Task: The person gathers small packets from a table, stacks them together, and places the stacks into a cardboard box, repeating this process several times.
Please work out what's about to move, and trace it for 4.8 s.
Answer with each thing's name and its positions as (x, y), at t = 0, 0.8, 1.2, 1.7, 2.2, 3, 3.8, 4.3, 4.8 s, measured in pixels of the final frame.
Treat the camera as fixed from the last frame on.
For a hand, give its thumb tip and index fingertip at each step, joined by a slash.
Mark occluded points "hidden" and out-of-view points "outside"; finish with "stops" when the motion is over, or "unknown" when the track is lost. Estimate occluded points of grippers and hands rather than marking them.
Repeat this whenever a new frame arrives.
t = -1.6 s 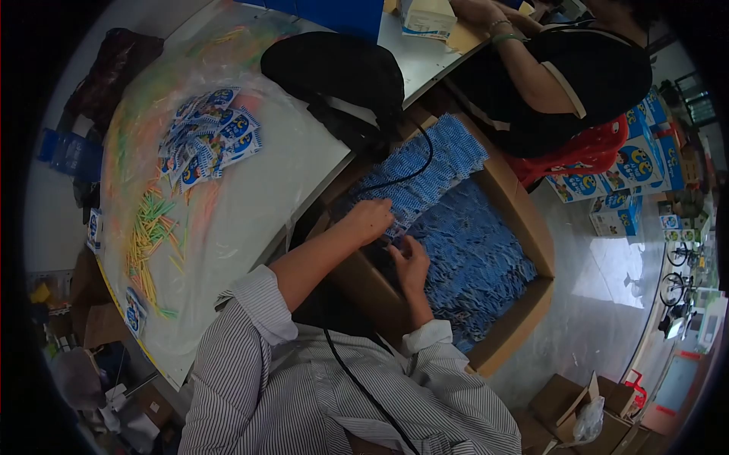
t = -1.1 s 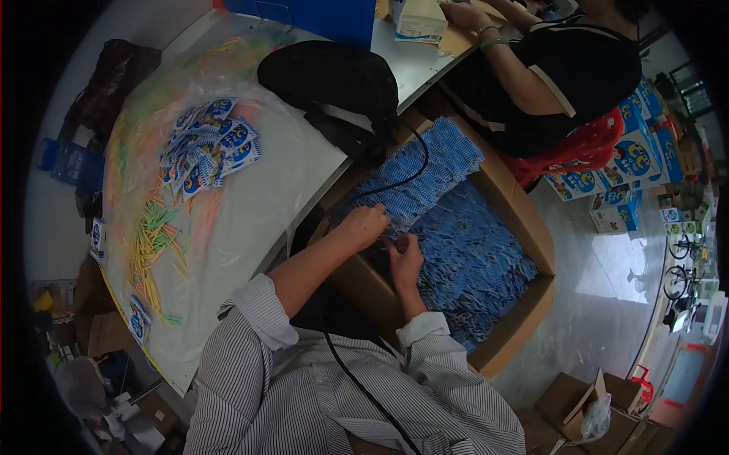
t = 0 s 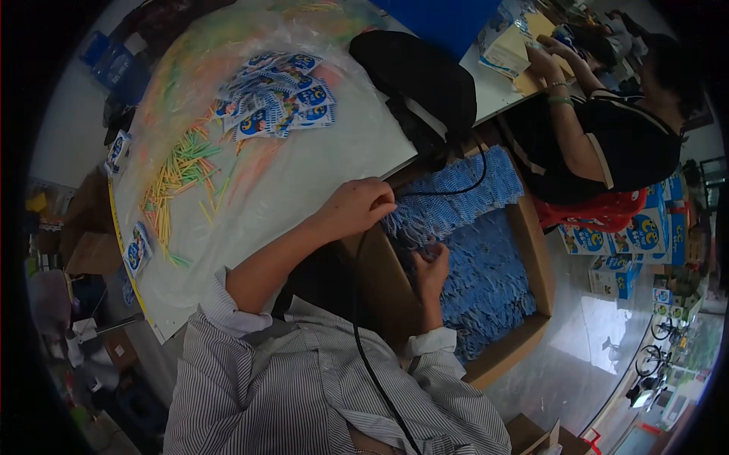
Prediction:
stack of blue-and-white packets: hidden hidden hidden (291, 145) (269, 171) (254, 202) (232, 225) (220, 215) (231, 221)
left hand: (392, 210)/(387, 203) (238, 227)/(240, 224) (242, 214)/(245, 210) (255, 186)/(227, 150) (277, 191)/(262, 167) (258, 219)/(252, 201) (235, 236)/(225, 217) (226, 238)/(218, 206) (238, 242)/(234, 221)
right hand: (416, 253)/(436, 245) (294, 124)/(292, 93) (303, 116)/(302, 91) (306, 145)/(301, 137) (280, 187)/(280, 157) (262, 148)/(254, 139) (288, 149)/(289, 143) (295, 133)/(291, 121) (285, 141)/(280, 132)

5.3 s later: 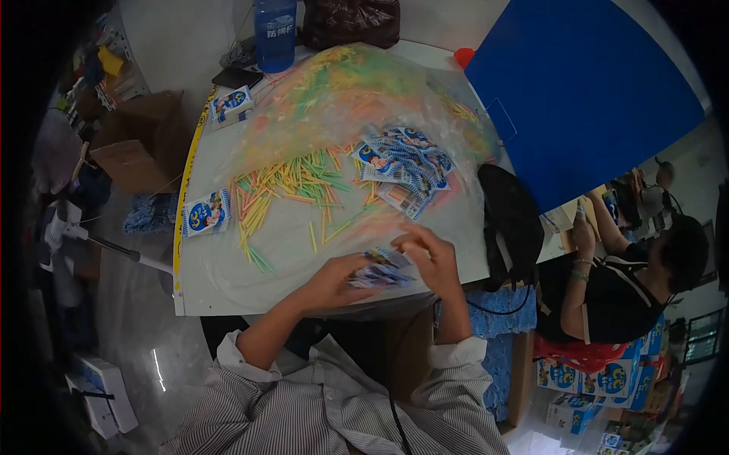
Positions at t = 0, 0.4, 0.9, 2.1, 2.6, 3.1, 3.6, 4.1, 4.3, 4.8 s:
stack of blue-and-white packets: (379, 271) (361, 261) (383, 252) (499, 357) (446, 341) (444, 334) hidden hidden hidden hidden
left hand: (370, 297)/(377, 271) (362, 282)/(361, 244) (382, 281)/(383, 242) (455, 316)/(475, 269) (410, 307)/(420, 276) (399, 302)/(405, 286) (397, 288)/(404, 274) (461, 331)/(467, 331) (449, 329)/(456, 330) (446, 299)/(453, 295)
right hand: (405, 249)/(402, 235) (426, 215)/(423, 204) (406, 239)/(400, 222) (478, 358)/(491, 348) (438, 343)/(451, 337) (434, 337)/(450, 329) (450, 350)/(457, 347) (453, 345)/(457, 343) (451, 343)/(456, 339) (479, 335)/(481, 330)

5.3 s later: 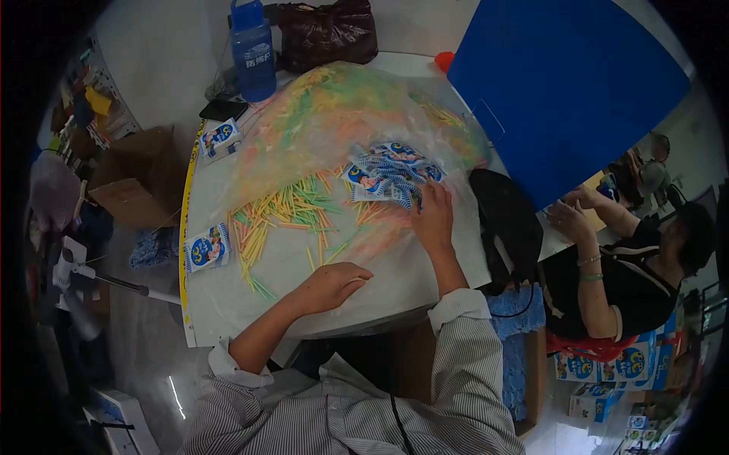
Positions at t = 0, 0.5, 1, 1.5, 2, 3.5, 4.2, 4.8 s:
stack of blue-and-white packets: hidden hidden hidden (346, 226) (381, 251) (405, 263) (455, 338) (481, 368)
left hand: (362, 286)/(369, 278) (354, 282)/(362, 271) (351, 265)/(355, 246) (349, 247)/(348, 231) (373, 261)/(372, 239) (395, 277)/(392, 257) (444, 332)/(458, 323) (471, 332)/(477, 328)
right hand: (418, 199)/(422, 189) (420, 187)/(427, 174) (427, 192)/(431, 184) (424, 168)/(423, 158) (414, 225)/(413, 217) (411, 277)/(418, 257) (452, 345)/(470, 330) (477, 372)/(481, 370)

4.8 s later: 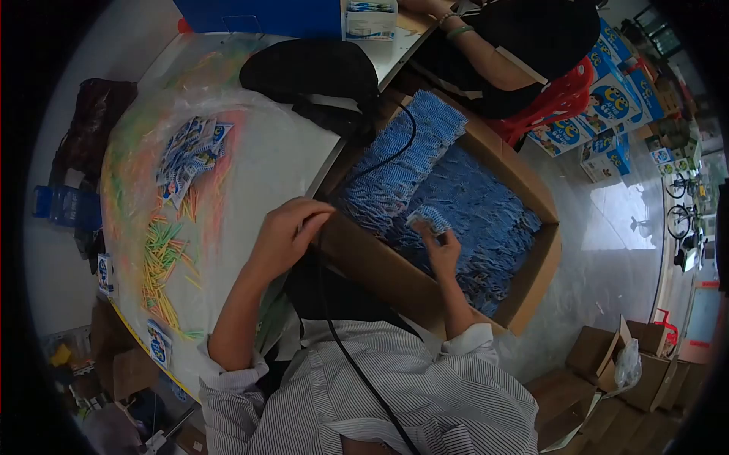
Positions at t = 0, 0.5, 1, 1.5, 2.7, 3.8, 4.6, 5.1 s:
stack of blue-and-white packets: (428, 221) (427, 218) (428, 215) (428, 210) (408, 204) (403, 203) (397, 200) (394, 207)
left hand: (322, 219)/(327, 208) (381, 200)/(384, 192) (393, 196)/(392, 198) (383, 215)/(387, 211) (386, 213)/(384, 211) (375, 206)/(387, 185) (379, 205)/(396, 186) (386, 197)/(392, 194)
right hand: (426, 228)/(430, 221) (422, 226)/(430, 221) (426, 223)/(433, 216) (424, 219)/(433, 213) (405, 209)/(411, 203) (408, 213)/(413, 199) (399, 212)/(402, 198) (403, 213)/(401, 200)

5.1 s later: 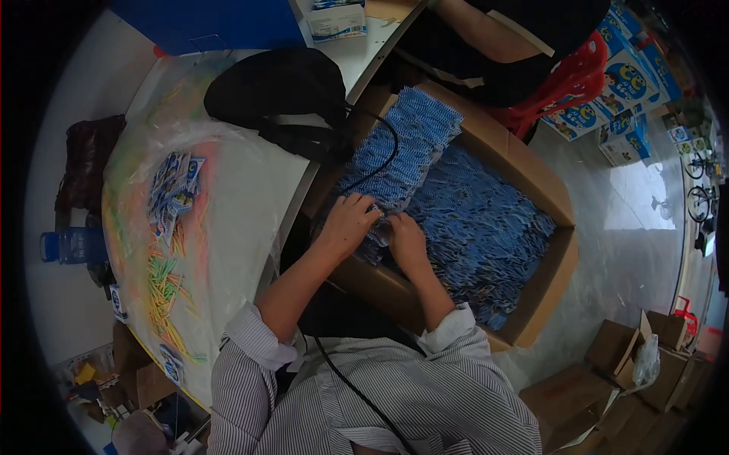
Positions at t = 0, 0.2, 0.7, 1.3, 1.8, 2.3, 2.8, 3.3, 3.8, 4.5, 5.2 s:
left hand: (369, 220)/(377, 215) (370, 219)/(373, 218) (371, 215)/(377, 209) (374, 210)/(376, 210) (373, 220)/(378, 215) (368, 223)/(369, 213) (314, 250)/(312, 236) (254, 302)/(251, 288) (225, 318)/(222, 305) (220, 343)/(221, 335) (229, 341)/(229, 332)
right hand: (394, 231)/(391, 216) (400, 231)/(398, 217) (391, 214)/(397, 203) (401, 213)/(401, 208) (400, 236)/(401, 227) (395, 232)/(395, 227) (388, 241)/(387, 232) (408, 202)/(407, 192) (383, 184)/(411, 163) (393, 234)/(406, 210) (393, 235)/(400, 212)

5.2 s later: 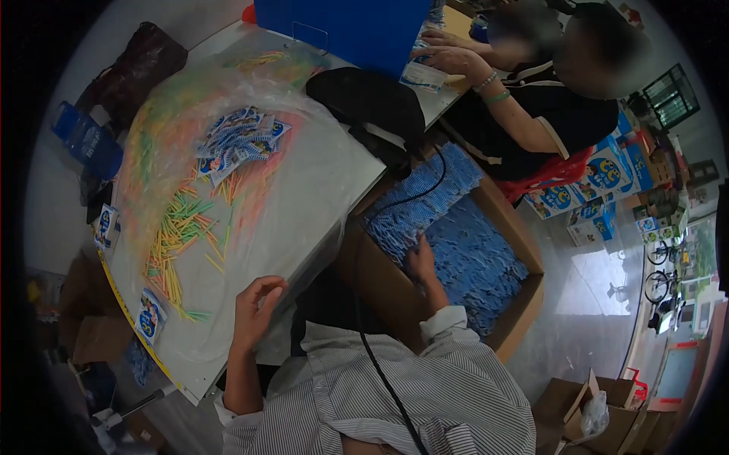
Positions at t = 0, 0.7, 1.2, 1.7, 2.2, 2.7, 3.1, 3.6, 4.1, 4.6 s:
stack of blue-and-white packets: hidden hidden hidden hidden hidden (226, 223) (226, 230) (235, 235) (240, 244) (238, 247)
left hand: (277, 290)/(279, 282) (243, 296)/(246, 289) (218, 283)/(219, 275) (223, 272)/(223, 264) (228, 261)/(230, 255) (232, 245)/(209, 214) (236, 247)/(231, 231) (246, 242)/(239, 230) (252, 248)/(246, 237) (252, 252)/(243, 240)
right hand: (411, 250)/(420, 234) (420, 226)/(431, 209) (255, 149)/(257, 123) (255, 148)/(245, 131) (261, 148)/(250, 136) (235, 207)/(229, 198) (239, 215)/(235, 205) (325, 212)/(300, 181) unknown

